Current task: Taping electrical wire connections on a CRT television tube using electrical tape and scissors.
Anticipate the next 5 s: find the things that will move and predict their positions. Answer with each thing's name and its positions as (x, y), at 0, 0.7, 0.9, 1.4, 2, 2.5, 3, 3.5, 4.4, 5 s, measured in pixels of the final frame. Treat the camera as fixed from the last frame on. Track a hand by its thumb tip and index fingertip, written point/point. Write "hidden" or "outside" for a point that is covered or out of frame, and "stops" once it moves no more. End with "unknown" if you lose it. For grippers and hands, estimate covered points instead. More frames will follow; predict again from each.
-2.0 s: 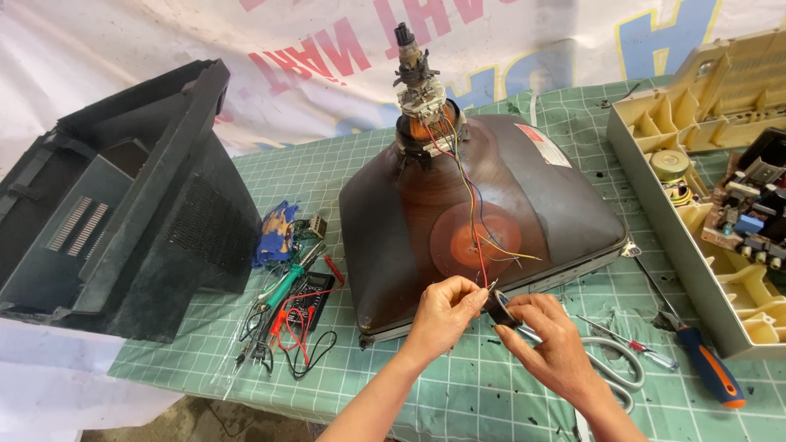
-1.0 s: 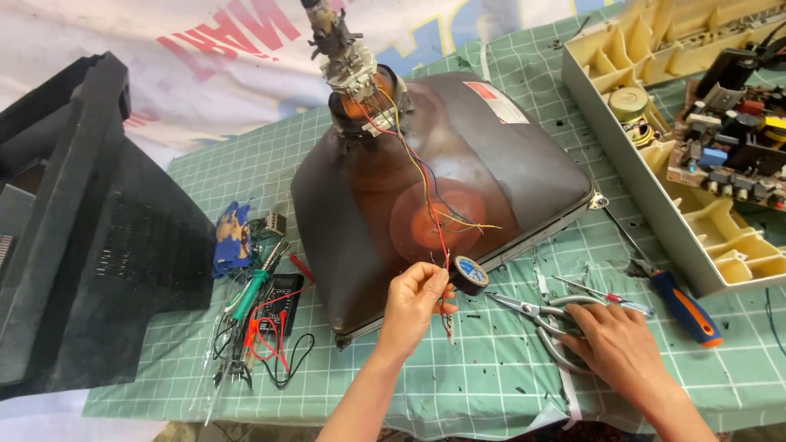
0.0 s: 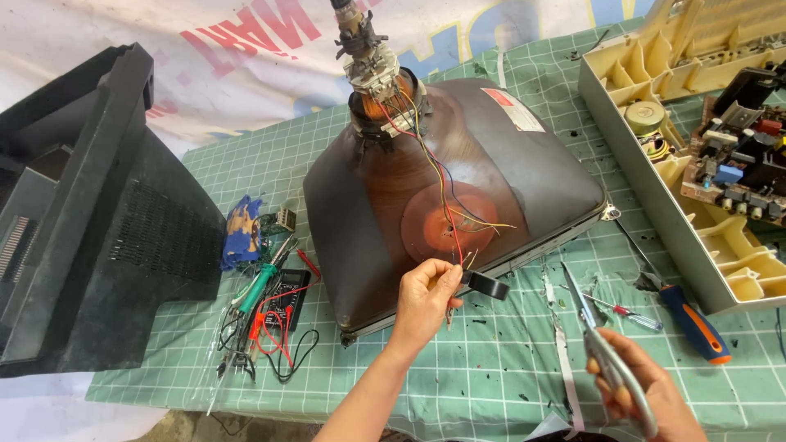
black electrical tape roll: (488, 286) (484, 293) (492, 286) (494, 287) (492, 287) (494, 288) (493, 278) (495, 274) (601, 331) (601, 331)
gray metal scissors: (598, 341) (508, 370) (499, 367) (497, 353) (494, 353) (497, 349) (497, 349) (497, 346) (567, 349) (538, 349)
right hand: (606, 399)/(598, 331) (510, 413)/(498, 359) (500, 415)/(489, 354) (508, 396)/(483, 338) (519, 401)/(477, 343) (518, 398)/(482, 336) (496, 379)/(487, 327) (494, 365)/(485, 326) (554, 369)/(563, 319) (550, 370)/(540, 331)

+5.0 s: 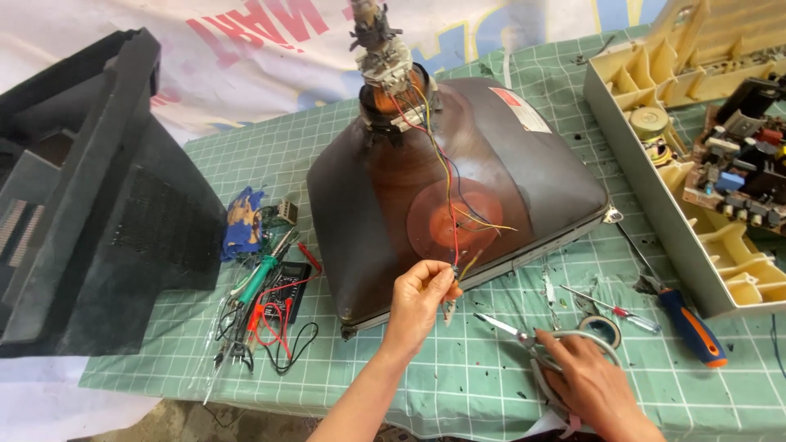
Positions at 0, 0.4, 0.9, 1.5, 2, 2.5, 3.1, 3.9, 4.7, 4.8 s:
colored wires with connector: (454, 227) (453, 227) (447, 215) (448, 208) (447, 210) (447, 217) (453, 218) (452, 226) (456, 234) (455, 233)
left hand: (451, 271)/(455, 274) (445, 279)/(439, 265) (439, 280)/(419, 262) (433, 281)/(426, 263) (422, 276)/(424, 283) (425, 281)/(425, 289) (442, 293)/(440, 292) (446, 297)/(447, 300) (448, 286)/(450, 284) (452, 287)/(453, 289)
right hand: (547, 370)/(539, 332) (527, 338)/(522, 317) (453, 268)/(438, 270) (451, 266)/(442, 263) (459, 260)/(441, 257) (444, 275)/(442, 283) (455, 268)/(455, 276) (453, 274)/(452, 281) (475, 294)/(467, 280) (478, 298)/(469, 294)

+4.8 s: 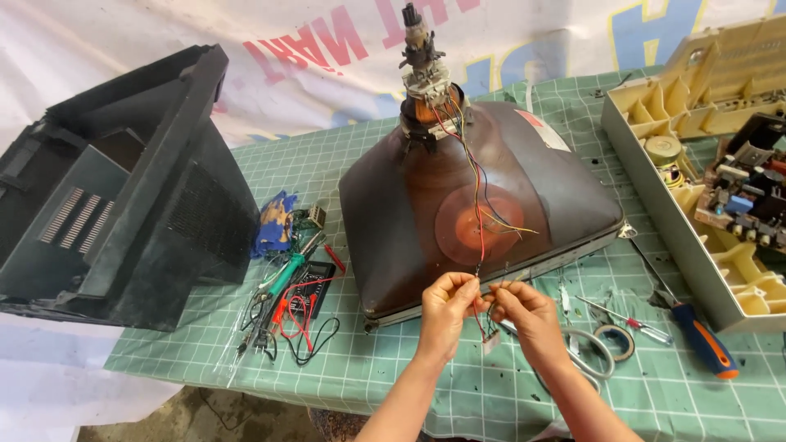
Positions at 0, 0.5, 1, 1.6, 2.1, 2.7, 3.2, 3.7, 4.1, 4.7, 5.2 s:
colored wires with connector: (480, 233) (492, 226) (503, 222) (478, 218) (476, 219) (476, 221) (483, 219) (491, 208) (488, 207) (488, 215) (485, 215)
left hand: (475, 281)/(476, 284) (486, 294)/(491, 285) (514, 236)/(495, 202) (488, 223)/(482, 224) (487, 231)/(479, 220) (480, 232)/(475, 222) (472, 231)/(456, 215) (531, 277)/(523, 259) (504, 276)/(503, 267) (488, 279)/(483, 269) (474, 273)/(475, 280)
right hand: (499, 294)/(491, 291) (519, 293)/(513, 285) (567, 299)/(551, 303) (535, 285)/(525, 287) (528, 268)/(517, 279) (526, 263)/(518, 262) (528, 266)/(517, 271) (531, 266)/(536, 272) (546, 211)/(539, 204) (513, 229)/(513, 238) (508, 248)/(508, 247)

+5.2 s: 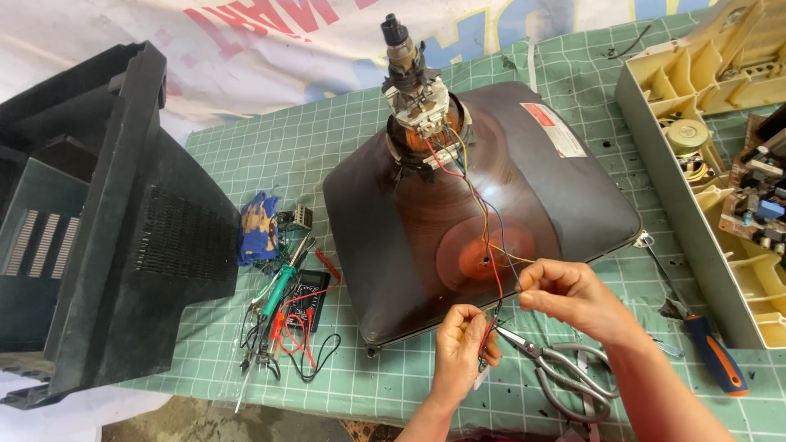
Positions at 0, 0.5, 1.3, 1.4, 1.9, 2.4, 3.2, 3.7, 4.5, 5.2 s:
colored wires with connector: (493, 252) (496, 250) (505, 250) stops
left hand: (482, 318)/(483, 321) (470, 305)/(468, 306) (513, 337)/(493, 310) (502, 321)/(495, 312) (503, 343)/(498, 334) (502, 322)/(500, 304) (497, 326)/(505, 322) (497, 324)/(511, 330) (502, 327)/(513, 328) (507, 330)/(516, 323)
right hand: (520, 298)/(520, 294) (509, 301)/(503, 294) (507, 303)/(519, 299) (507, 302)/(523, 300) (507, 310)/(524, 308) (505, 310)/(520, 306) (512, 302)/(506, 296) (507, 299)/(503, 292) stops

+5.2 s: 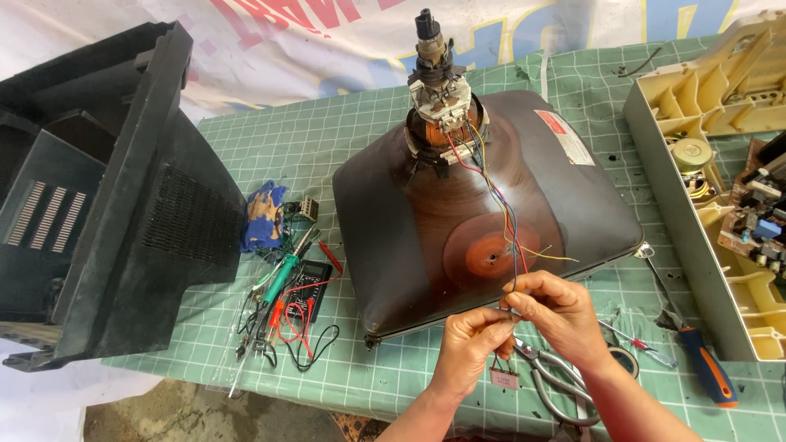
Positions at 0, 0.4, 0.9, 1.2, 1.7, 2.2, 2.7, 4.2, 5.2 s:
left hand: (511, 324)/(520, 318) (511, 324)/(515, 327) (501, 314)/(503, 320) (495, 313)/(499, 318) (498, 316)/(503, 321) (501, 316)/(507, 319) (500, 315)/(506, 320) (495, 315)/(497, 319) (479, 303)/(485, 309)

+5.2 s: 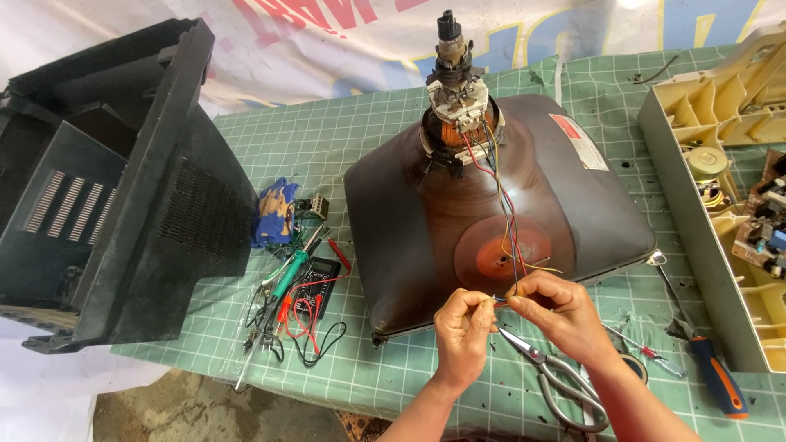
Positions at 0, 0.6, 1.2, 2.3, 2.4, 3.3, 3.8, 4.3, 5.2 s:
black electrical tape roll: (631, 371) (631, 371) (631, 371) (631, 371) (631, 371) (631, 371) (631, 371) (631, 371) (560, 346)
right hand: (510, 301)/(515, 306) (509, 305)/(502, 299) (510, 301)/(510, 310) (510, 314)/(514, 318) (511, 314)/(514, 318) (530, 310)/(526, 310) (628, 351)/(623, 338) (648, 358)/(643, 347) (575, 335)/(575, 324)

